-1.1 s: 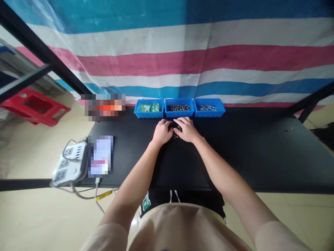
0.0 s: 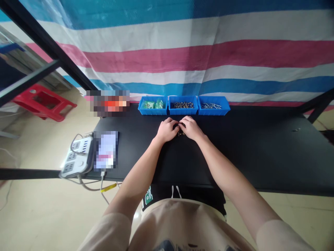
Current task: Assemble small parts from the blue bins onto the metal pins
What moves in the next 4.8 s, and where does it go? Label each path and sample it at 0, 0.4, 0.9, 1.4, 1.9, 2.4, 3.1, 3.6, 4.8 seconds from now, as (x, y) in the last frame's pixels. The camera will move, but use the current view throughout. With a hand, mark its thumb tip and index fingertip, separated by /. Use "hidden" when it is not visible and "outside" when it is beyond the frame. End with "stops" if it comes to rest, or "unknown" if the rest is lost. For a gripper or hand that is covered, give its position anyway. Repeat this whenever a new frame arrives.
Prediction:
left hand: (178, 126)/(179, 123) (178, 126)/(178, 123) (178, 127)/(178, 125) (177, 126)/(177, 123) (175, 123)/(174, 120) (176, 120)/(174, 122) (173, 114)/(174, 118) (172, 115)/(171, 114) (174, 120)/(174, 117)

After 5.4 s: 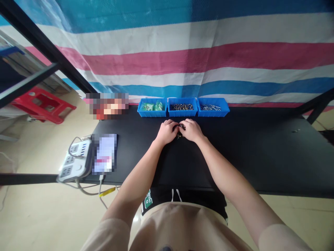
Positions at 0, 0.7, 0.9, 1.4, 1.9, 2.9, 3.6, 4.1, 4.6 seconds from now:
silver metal pin: hidden hidden hidden (180, 124) (181, 124) (178, 120) (181, 118) (205, 106) hidden
left hand: (177, 127)/(180, 125) (177, 127)/(179, 126) (178, 127)/(179, 125) (178, 127)/(179, 126) (182, 127)/(182, 125) (180, 123)/(174, 110) (179, 123)/(171, 108) (177, 122)/(171, 112) (175, 122)/(170, 112)
right hand: (180, 127)/(179, 126) (181, 125)/(180, 127) (181, 125)/(180, 126) (181, 122)/(182, 125) (182, 119)/(182, 122) (176, 126)/(177, 130) (184, 120)/(184, 122) (203, 106)/(204, 104) (200, 113)/(203, 104)

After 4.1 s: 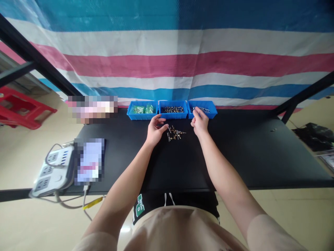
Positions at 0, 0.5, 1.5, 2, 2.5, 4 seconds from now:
left hand: (168, 125)/(162, 115) (166, 125)/(161, 116) (168, 130)/(172, 127) (167, 131)/(171, 129) (166, 130)/(168, 132) (168, 125)/(164, 120)
right hand: (193, 109)/(194, 107) (190, 116)/(193, 107) (172, 127)/(171, 126) (171, 129)/(169, 126) (171, 130)/(168, 128) (169, 128)/(169, 132)

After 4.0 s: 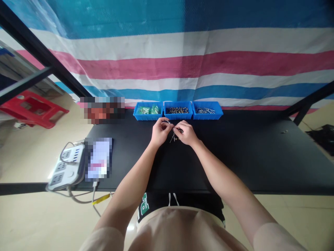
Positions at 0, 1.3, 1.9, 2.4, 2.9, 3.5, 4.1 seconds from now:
left hand: (173, 125)/(169, 121) (169, 122)/(167, 118) (172, 128)/(172, 122) (169, 130)/(174, 126) stops
right hand: (174, 128)/(174, 132) (194, 114)/(198, 108) (177, 129)/(176, 123) (172, 137)/(170, 132) (173, 132)/(172, 132) (175, 131)/(172, 131) (176, 136)/(175, 128)

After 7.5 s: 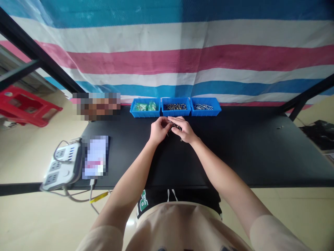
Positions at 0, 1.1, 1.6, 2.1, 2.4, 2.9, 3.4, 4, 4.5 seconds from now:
silver metal pin: hidden (172, 121) (204, 102) hidden hidden hidden hidden hidden hidden
left hand: (171, 123)/(169, 121) (171, 119)/(169, 116) (167, 117)/(164, 112) (169, 120)/(166, 115) (170, 124)/(169, 119) (169, 126)/(167, 120) (170, 127)/(169, 126) (171, 126)/(171, 124) (172, 125)/(174, 122)
right hand: (171, 128)/(166, 119) (174, 123)/(174, 127) (201, 105)/(199, 109) unknown

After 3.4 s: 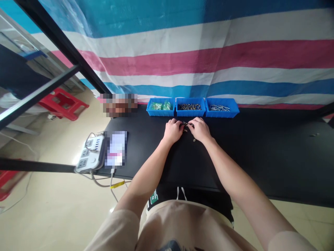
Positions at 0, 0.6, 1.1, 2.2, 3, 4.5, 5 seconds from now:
silver metal pin: hidden (187, 123) (187, 122) (183, 120) (191, 118) hidden hidden
left hand: (183, 126)/(182, 125) (185, 125)/(184, 123) (185, 124)/(188, 121) (184, 122)/(184, 118) (182, 119)/(182, 121) (178, 123)/(181, 118) (180, 124)/(183, 121)
right hand: (188, 125)/(188, 125) (189, 125)/(188, 124) (188, 122)/(186, 122) (187, 125)/(181, 118) (193, 118)/(189, 118) (198, 118)/(194, 116) (196, 122)/(194, 124)

